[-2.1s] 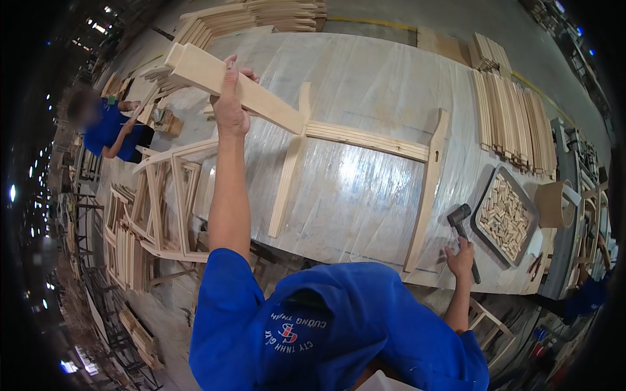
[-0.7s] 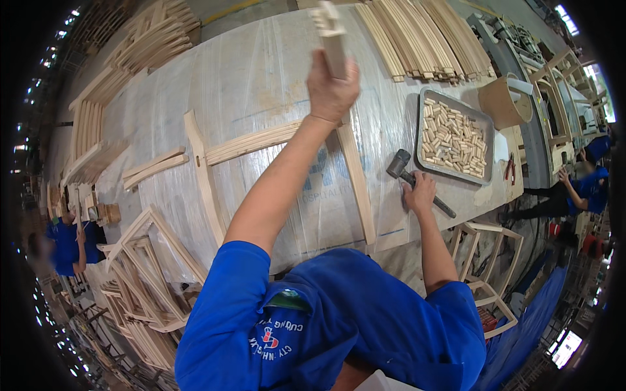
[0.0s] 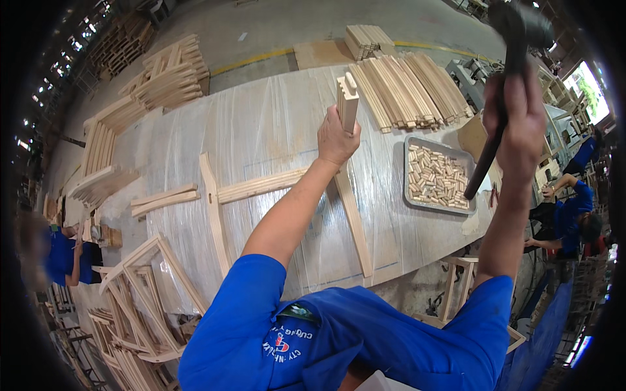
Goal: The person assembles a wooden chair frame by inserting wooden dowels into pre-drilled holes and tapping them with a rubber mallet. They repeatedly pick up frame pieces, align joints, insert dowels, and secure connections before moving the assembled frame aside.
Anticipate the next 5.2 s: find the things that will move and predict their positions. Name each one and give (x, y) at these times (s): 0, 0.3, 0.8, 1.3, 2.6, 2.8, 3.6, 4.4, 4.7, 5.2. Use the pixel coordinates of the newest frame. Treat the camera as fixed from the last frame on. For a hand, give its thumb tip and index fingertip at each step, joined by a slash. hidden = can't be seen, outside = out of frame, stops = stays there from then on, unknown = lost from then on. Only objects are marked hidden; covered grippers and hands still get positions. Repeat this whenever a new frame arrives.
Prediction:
H-shaped wooden chair frame: (274, 182) (274, 182) (274, 182) (274, 182) (277, 181) (276, 180) (299, 147) (295, 152) (290, 165) (290, 169)
wide curved wooden rail: (346, 117) (355, 116) (352, 120) (356, 122) (346, 129) (343, 125) (382, 128) (303, 200) (287, 209) (288, 227)
black rubber mallet: (509, 83) (398, 91) (412, 83) (451, 102) (407, 328) (402, 332) (378, 321) (396, 324) (413, 264) (419, 225)
left hand: (354, 122)/(340, 108) (361, 127)/(346, 111) (359, 131)/(344, 115) (363, 132)/(348, 116) (363, 233)/(342, 220) (364, 233)/(344, 223) (351, 251)/(341, 230) (245, 242)/(246, 230) (236, 243)/(239, 232) (297, 256)/(290, 247)
right hand: (507, 75)/(501, 49) (395, 103)/(385, 82) (411, 90)/(405, 74) (429, 82)/(432, 68) (402, 328)/(400, 324) (398, 332)/(396, 329) (372, 325)/(371, 320) (390, 327)/(395, 320) (410, 269)/(411, 261) (411, 216)/(409, 214)

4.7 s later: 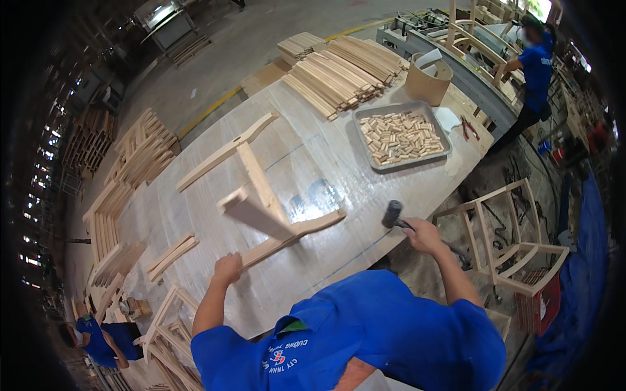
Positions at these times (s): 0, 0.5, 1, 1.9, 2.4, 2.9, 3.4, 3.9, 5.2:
grooved wooden rail: hidden hidden hidden (366, 68) (366, 53) (380, 64) (351, 72) (275, 86) (207, 117)
black rubber mallet: (406, 225) (396, 187) stops
left hand: (239, 270)/(238, 259) (292, 260)/(283, 254) (324, 276)/(317, 279) (337, 272)/(327, 274) (331, 272)/(322, 272) (328, 278)/(321, 277) (291, 282)/(284, 280) (164, 199)/(159, 190) (211, 115)/(205, 112)
right hand: (404, 231)/(403, 222) (385, 181)/(383, 181) (381, 88)/(382, 90) (385, 84)/(387, 85) (393, 57)/(397, 60) (429, 65)/(430, 67) (416, 59)/(414, 59) (285, 21)/(285, 26) (411, 197)/(411, 189)

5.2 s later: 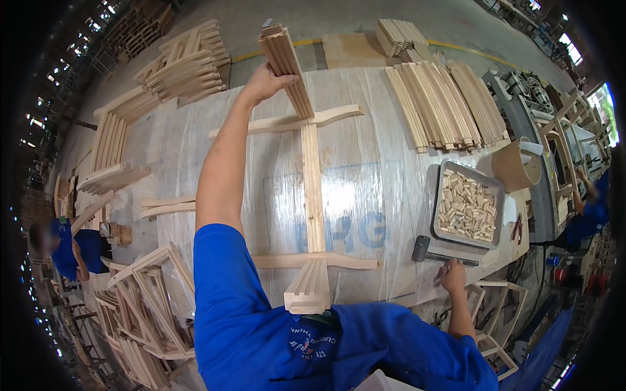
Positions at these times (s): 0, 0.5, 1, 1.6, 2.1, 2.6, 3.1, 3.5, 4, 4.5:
grooved wooden rail: (291, 74) (300, 67) (290, 70) (300, 71) (299, 69) (300, 75) (290, 73) (290, 73) (290, 73) (298, 91)
black rubber mallet: (440, 256) (430, 262) (515, 5) (376, 22) (358, 43) (353, 74) (442, 274) (448, 268) stops
left hand: (299, 76)/(291, 66) (308, 68)/(300, 57) (300, 72)/(291, 62) (304, 75)/(299, 60) (304, 76)/(298, 63) (303, 76)/(296, 66) (277, 244)/(276, 239) (331, 283)/(325, 278) (348, 267)/(353, 252) (348, 266)/(353, 253)
right hand: (445, 269)/(449, 261) (431, 270)/(434, 269) outside/(496, 5) outside (324, 7)/(322, 23) (343, 67)/(343, 80) (442, 281)/(445, 278) (459, 245)/(461, 238) (463, 206)/(462, 202) (387, 264)/(388, 260)

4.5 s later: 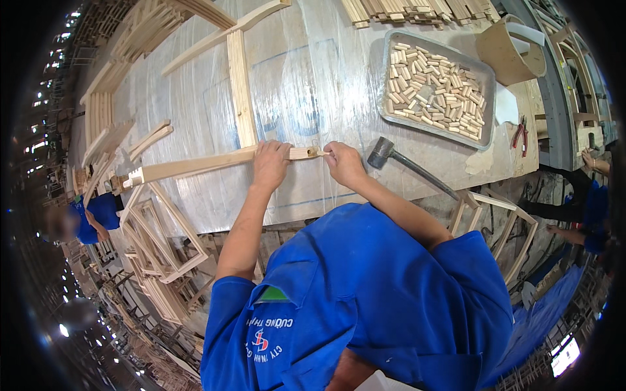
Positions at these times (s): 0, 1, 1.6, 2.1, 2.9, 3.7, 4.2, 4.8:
wide curved wooden rail: (191, 166) (170, 151) (175, 152) (181, 157) (195, 160) stops
grooved wooden rail: (205, 10) (212, 11) (204, 5) (215, 15) (146, 41) outside outside outside
black rubber mallet: (409, 164) (409, 164) (409, 164) (409, 164) (409, 164) (382, 174) (371, 162) (335, 160)
right hand: (327, 156)/(329, 151) (327, 142)/(323, 139) (326, 154)/(324, 154) (321, 144)/(323, 146) (323, 143)/(325, 145) (380, 169)/(369, 171) (358, 169)/(356, 173) (330, 167)/(336, 170)

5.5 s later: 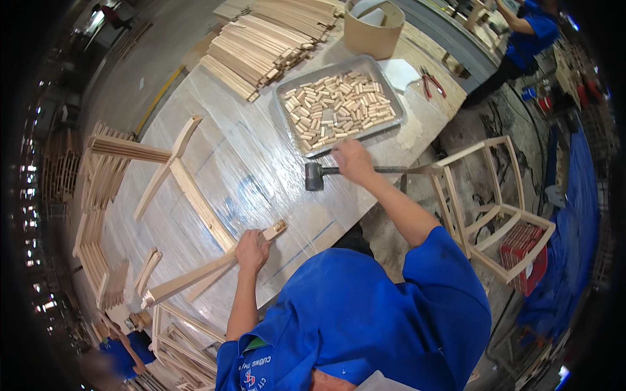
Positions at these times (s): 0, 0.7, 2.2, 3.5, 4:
H-shaped wooden chair frame: (201, 205) (197, 197) (197, 197) (195, 192) (195, 197)
wide curved wooden rail: (191, 278) (201, 302) (207, 322) (211, 316) (207, 309)
left hand: (268, 242)/(261, 231) (210, 202)/(192, 208) (207, 197)/(201, 209) (207, 193)/(200, 206) (202, 191)/(194, 204)
right hand: (336, 151)/(336, 147) (343, 113)/(340, 107) (208, 117)/(208, 117) (197, 111)/(201, 107) (356, 167)/(357, 158)

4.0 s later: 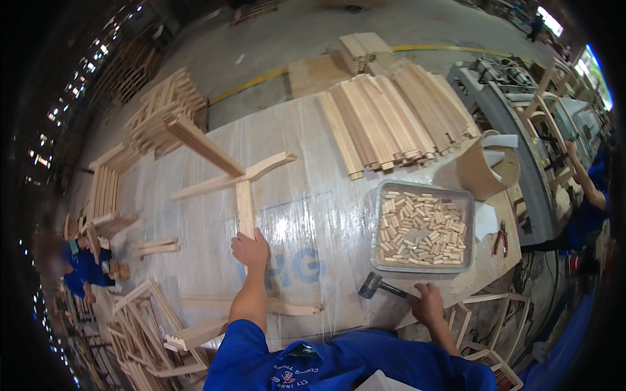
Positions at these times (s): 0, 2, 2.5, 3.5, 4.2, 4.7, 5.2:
H-shaped wooden chair frame: (248, 235) (246, 232) (239, 232) (228, 253) (235, 260) (209, 259) (196, 253)
wide curved wooden rail: (202, 332) (216, 348) (228, 312) (245, 276) (261, 281) (220, 224) (158, 177)
grooved wooden rail: (205, 147) (201, 147) (198, 153) (187, 178) (184, 170) (157, 176) (158, 164)
black rubber mallet: (396, 291) (306, 175) (352, 247) (386, 311) (386, 311) (386, 311) hidden
small wooden dowel: (292, 156) (280, 156) (274, 164) (246, 209) (240, 199) hidden hidden
left hand: (257, 229)/(241, 235) (255, 229)/(241, 234) (257, 227)/(238, 230) (260, 344)/(255, 338) (250, 310)/(240, 293) (237, 311)/(230, 294) (195, 281)/(192, 276)
right hand: (407, 294)/(412, 287) (300, 168)/(299, 177) (356, 249)/(361, 253) (333, 350)/(334, 343) (301, 344)/(303, 340) (291, 297)/(292, 297) (254, 222)/(258, 215)

